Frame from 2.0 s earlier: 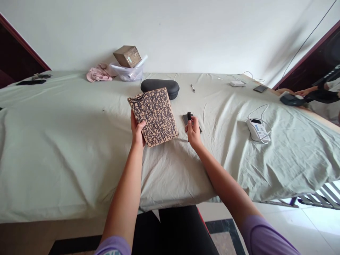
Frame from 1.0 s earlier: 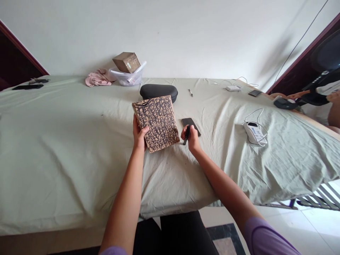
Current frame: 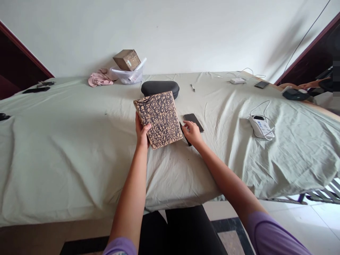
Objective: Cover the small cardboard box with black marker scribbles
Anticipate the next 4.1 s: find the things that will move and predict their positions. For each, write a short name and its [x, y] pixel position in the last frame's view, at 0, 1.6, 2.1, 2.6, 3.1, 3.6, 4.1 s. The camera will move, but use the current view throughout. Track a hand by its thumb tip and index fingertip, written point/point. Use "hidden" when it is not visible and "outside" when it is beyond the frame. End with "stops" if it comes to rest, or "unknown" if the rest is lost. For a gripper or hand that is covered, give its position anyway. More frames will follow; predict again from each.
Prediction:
small scribbled cardboard box: [159, 119] hidden hidden [165, 121] [163, 119] [163, 114] [167, 114]
black marker: [185, 135] hidden hidden [187, 142] [187, 142] hidden hidden
black smartphone in a clear case: [193, 123] [176, 139] [188, 128] [197, 119] [197, 128] [198, 132] [198, 132]
right hand: [183, 126]/[184, 122] [184, 127]/[162, 136] unknown

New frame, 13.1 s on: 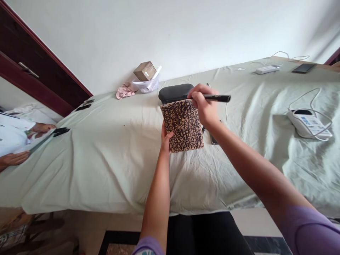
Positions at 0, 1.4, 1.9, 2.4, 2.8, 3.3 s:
black marker: [210, 97] [193, 111] [200, 107] [216, 122] [215, 124] [205, 129]
right hand: [192, 93]/[189, 99] [175, 105]/[177, 111] [188, 94]/[185, 101] [210, 121]/[209, 115] [214, 129]/[212, 118] [207, 131]/[203, 124]

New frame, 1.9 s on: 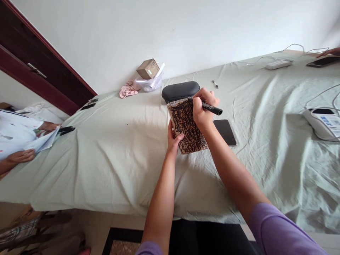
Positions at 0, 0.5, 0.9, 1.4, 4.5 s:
small scribbled cardboard box: [189, 127] [186, 122] [184, 123] [183, 123] [178, 123]
black marker: [207, 107] [227, 124] [227, 125] [216, 130] [212, 140]
left hand: [183, 133]/[173, 118] [178, 131]/[169, 118] [175, 131]/[170, 120] [174, 131]/[169, 119] [169, 132]/[168, 123]
right hand: [194, 93]/[190, 100] [218, 121]/[216, 115] [220, 130]/[219, 118] [212, 132]/[208, 124] [219, 130]/[218, 125]

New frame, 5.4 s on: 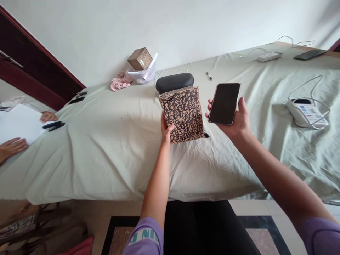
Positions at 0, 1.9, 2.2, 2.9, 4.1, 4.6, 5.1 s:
small scribbled cardboard box: [182, 115] [177, 116] [174, 114] [168, 110] [174, 106] [175, 114] [167, 107]
black smartphone in a clear case: [224, 103] [202, 80] [214, 111] [211, 115] stops
left hand: [173, 124]/[166, 110] [167, 122]/[161, 113] [164, 121]/[161, 114] [159, 120]/[167, 114] unknown
right hand: [232, 98]/[218, 98] [210, 67]/[198, 74] [213, 103]/[212, 105] [185, 113]/[184, 95] [190, 97]/[184, 101] [187, 93]/[183, 117] [188, 122]/[182, 91]

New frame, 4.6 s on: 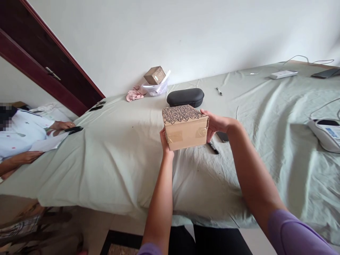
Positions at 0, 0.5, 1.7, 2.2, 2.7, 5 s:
small scribbled cardboard box: [185, 127] [178, 121] [176, 116] [184, 119] [192, 121] [190, 118]
left hand: [164, 129]/[168, 127] [171, 134]/[171, 127] [174, 132]/[185, 133] unknown
right hand: [198, 110]/[193, 131] [198, 137]/[192, 106] [188, 105]/[176, 110] unknown

